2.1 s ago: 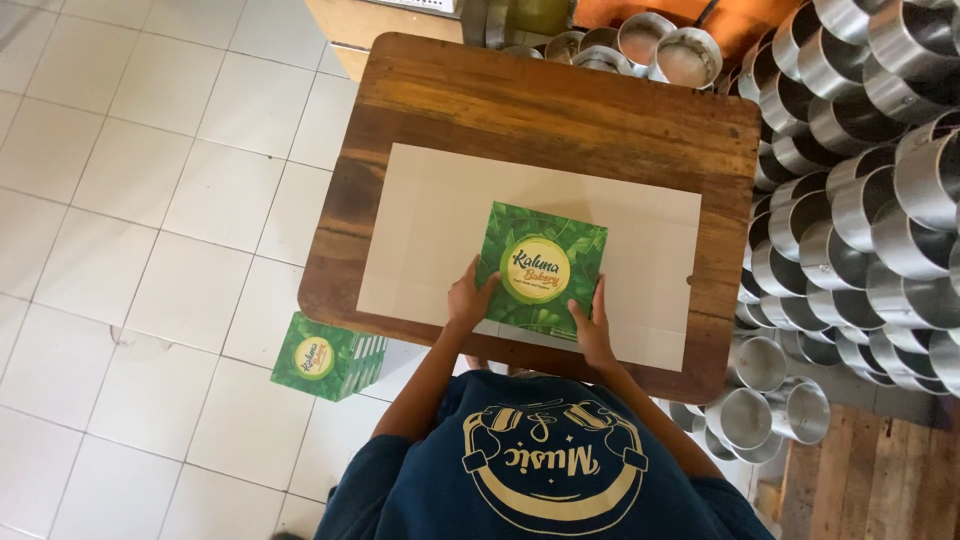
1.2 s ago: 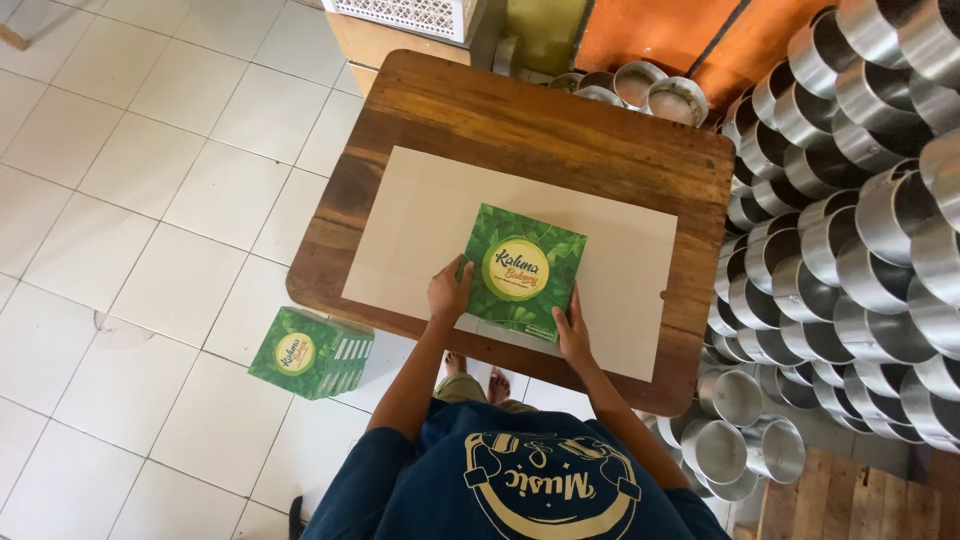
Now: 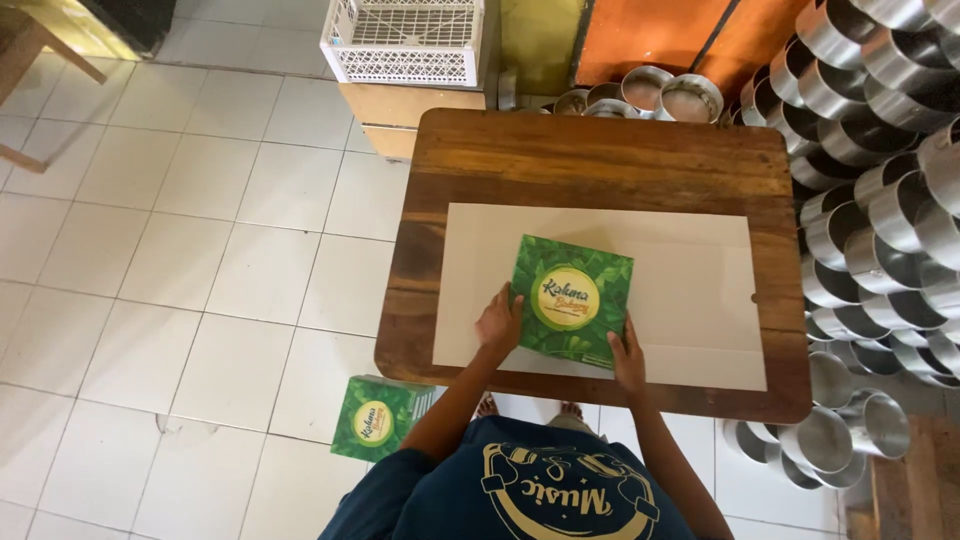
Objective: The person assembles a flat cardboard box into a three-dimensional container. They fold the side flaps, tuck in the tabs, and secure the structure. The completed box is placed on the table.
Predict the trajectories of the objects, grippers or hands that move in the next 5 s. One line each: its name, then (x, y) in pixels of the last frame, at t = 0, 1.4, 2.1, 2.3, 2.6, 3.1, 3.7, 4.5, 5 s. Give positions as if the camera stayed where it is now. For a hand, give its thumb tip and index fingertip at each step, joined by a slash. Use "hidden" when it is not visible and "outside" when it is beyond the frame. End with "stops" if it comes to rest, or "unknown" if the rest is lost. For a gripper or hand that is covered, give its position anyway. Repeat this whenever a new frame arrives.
green Kaluna Bakery box: (569, 299) (529, 284) (457, 248) (452, 215) (452, 174) (450, 141) (460, 133) stops
flat cardboard box blank: (598, 295) (598, 295) (598, 295) (598, 295) (598, 295) (598, 295) (598, 295) (598, 295) (584, 279)
left hand: (520, 297)/(506, 282) (483, 285)/(468, 279) (423, 252)/(410, 245) (420, 218)/(407, 216) (423, 179)/(412, 177) (424, 149)/(408, 150) (461, 289)/(465, 256) (482, 287)/(471, 267) (458, 286)/(415, 279)
right hand: (611, 333)/(628, 310) (574, 314)/(585, 291) (499, 276)/(521, 252) (491, 241)/(514, 217) (489, 197)/(502, 170) (487, 159)/(496, 133) (514, 260)/(522, 237) (592, 317)/(608, 293) (709, 304)/(752, 286)

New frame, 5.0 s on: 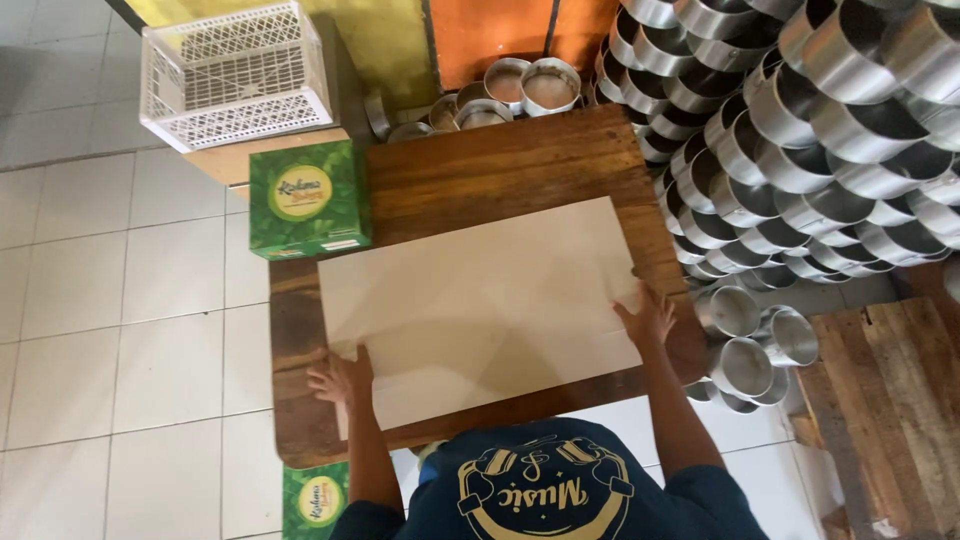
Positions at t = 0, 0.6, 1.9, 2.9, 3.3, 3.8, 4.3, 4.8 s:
left hand: (365, 346)/(318, 349) (359, 344)/(317, 348) (363, 343)/(323, 347) (366, 343)/(325, 345) (364, 347)/(323, 351) (498, 343)/(493, 318) (513, 339)/(505, 309) (512, 333)/(503, 308)
right hand: (609, 303)/(643, 276) (617, 306)/(631, 288) (617, 303)/(629, 272) (568, 275)/(579, 246) (560, 284)/(577, 245) (587, 318)/(595, 292) (579, 326)/(600, 284) (616, 261)/(596, 263)

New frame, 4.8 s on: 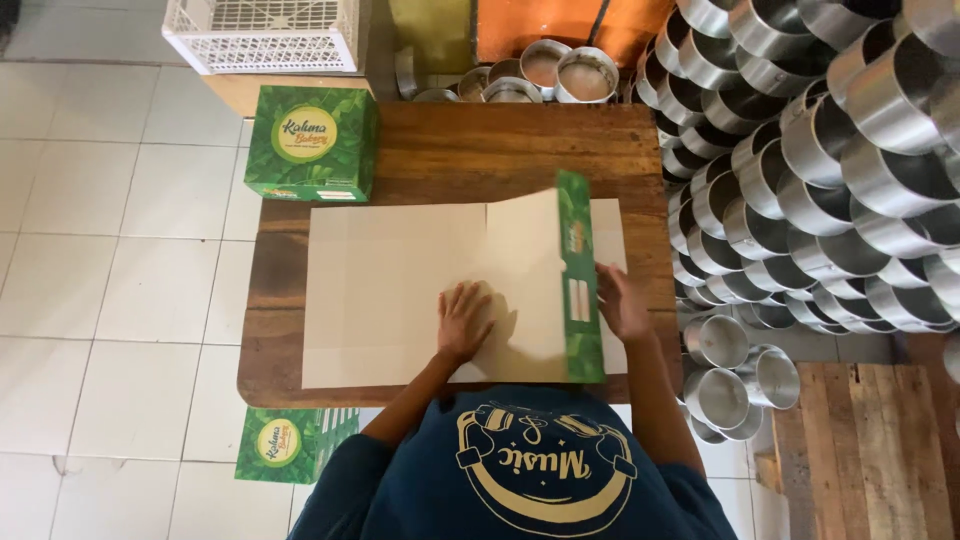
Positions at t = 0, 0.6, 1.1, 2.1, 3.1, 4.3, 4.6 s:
flat cardboard box blank: (473, 294) (429, 283) (420, 303) (484, 274) (571, 251) (545, 353) (545, 323)
left hand: (492, 321)/(488, 294) (342, 289)/(403, 288) (387, 333)/(361, 311) (511, 271)/(521, 248) (527, 273)/(556, 237) (271, 407)/(305, 336) (254, 374)/(301, 321)
right hand: (609, 266)/(590, 264) (451, 312)/(449, 282) (452, 333)/(445, 298) (532, 274)/(504, 278) (686, 320)/(673, 300) (867, 363)/(876, 348) (812, 265)/(819, 260)

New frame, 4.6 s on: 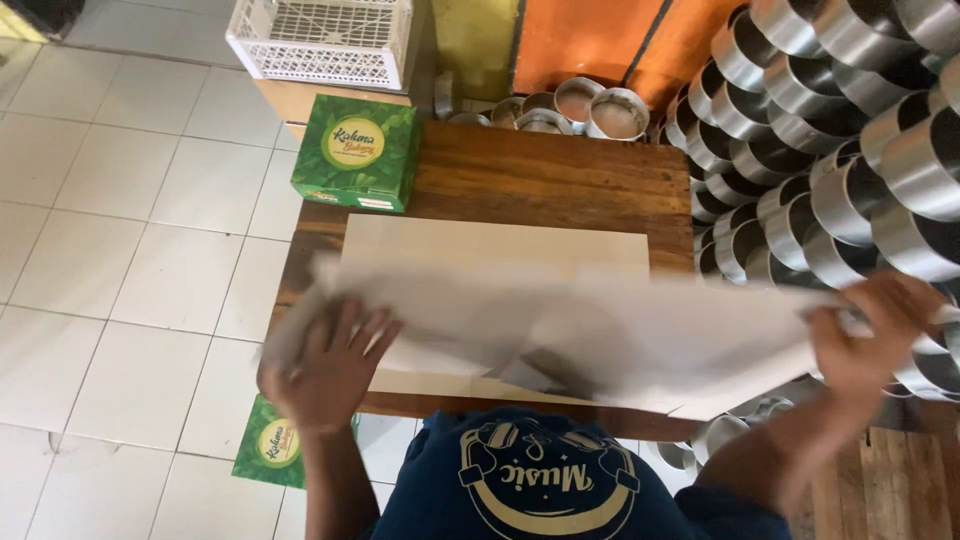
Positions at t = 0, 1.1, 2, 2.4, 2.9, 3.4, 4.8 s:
flat cardboard box blank: (562, 333) (489, 313) (492, 302) (479, 303) (479, 301) (479, 300) (518, 299)
left hand: (279, 356)/(329, 309) (491, 339)/(495, 298) (503, 329)/(502, 287) (504, 329)/(503, 286) (504, 328)/(502, 286) (502, 328)/(501, 287) (516, 344)/(524, 289)
right hand: (826, 302)/(834, 296) (622, 321)/(647, 315) (633, 313)/(645, 285) (554, 309)/(593, 278) (584, 298)/(593, 273) (576, 280)/(596, 255) (662, 318)/(662, 317)

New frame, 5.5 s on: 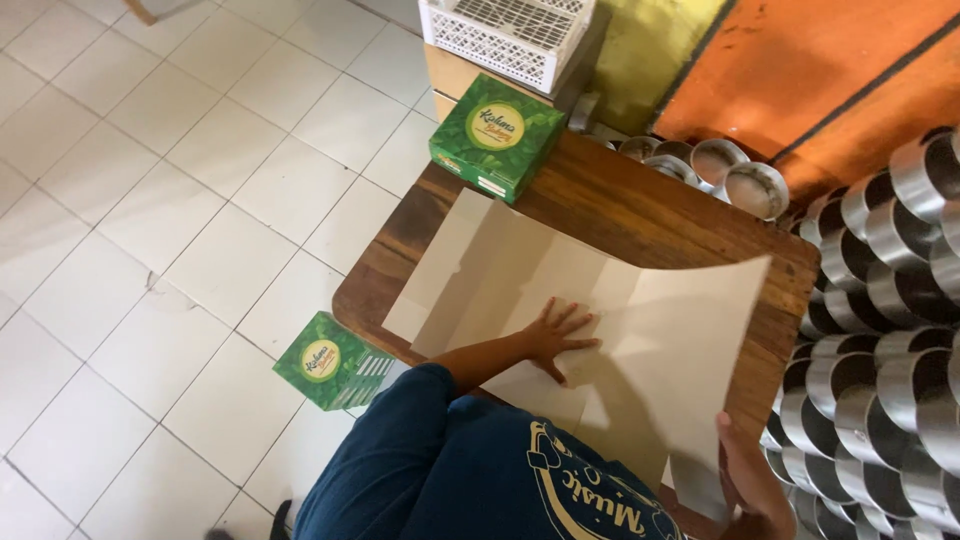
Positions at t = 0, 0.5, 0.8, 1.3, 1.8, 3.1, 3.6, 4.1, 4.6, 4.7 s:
flat cardboard box blank: (588, 342) (593, 338) (571, 330) (546, 322) (542, 323) (540, 325) (542, 321) (539, 325) (538, 320) (543, 314)
left hand: (562, 389)/(598, 342) (584, 395)/(612, 344) (579, 380)/(603, 334) (512, 342)/(523, 306) (485, 317)/(492, 290) (499, 328)/(484, 289) (499, 328)/(488, 289) (500, 343)/(475, 311) (498, 336)/(503, 328) (519, 326)/(526, 328)
right hand: (726, 417)/(704, 412) (693, 363)/(698, 341) (610, 357)/(653, 333) (568, 358)/(593, 329) (560, 355)/(586, 325) (585, 331)/(616, 301) (560, 414)/(598, 377) (555, 439)/(588, 377) (557, 411)/(580, 368) (572, 403)/(582, 366)

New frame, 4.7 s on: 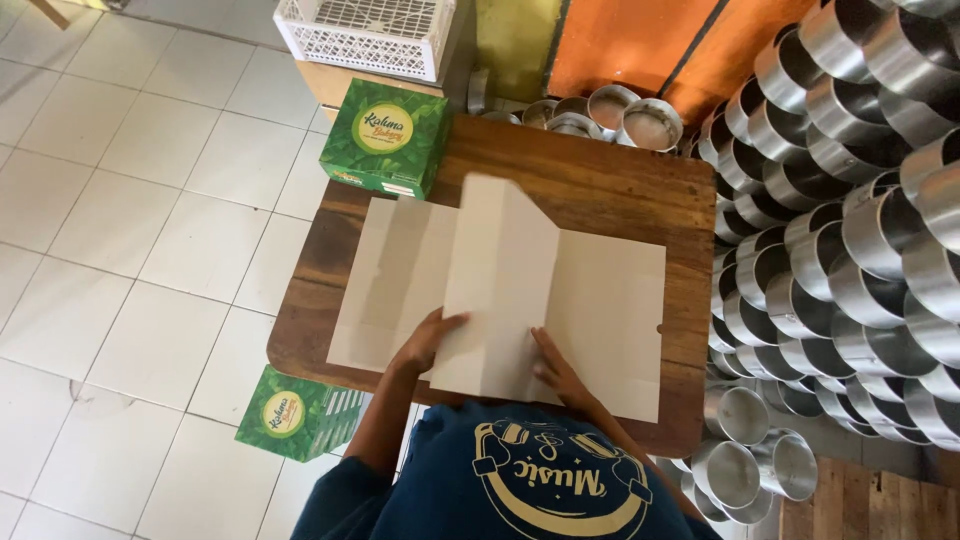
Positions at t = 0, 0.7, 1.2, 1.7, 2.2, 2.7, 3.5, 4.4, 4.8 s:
flat cardboard box blank: (485, 293) (498, 310) (500, 304) (497, 304) (501, 304) (500, 302) (503, 296) (504, 294) (513, 295)
left hand: (463, 311)/(472, 311) (534, 413)/(560, 368) (535, 408)/(560, 358) (535, 404)/(559, 360) (525, 403)/(556, 366) (518, 379)/(545, 366) (538, 352)/(523, 347) (547, 362)/(569, 354) (556, 388)/(570, 354)
right hand: (533, 368)/(535, 330) (657, 391)/(654, 374) (660, 388)/(670, 380) (678, 374)/(662, 369) (607, 383)/(635, 356) (616, 382)/(634, 350) (620, 376)/(623, 370) (614, 358)/(600, 331) (592, 352)/(599, 326)

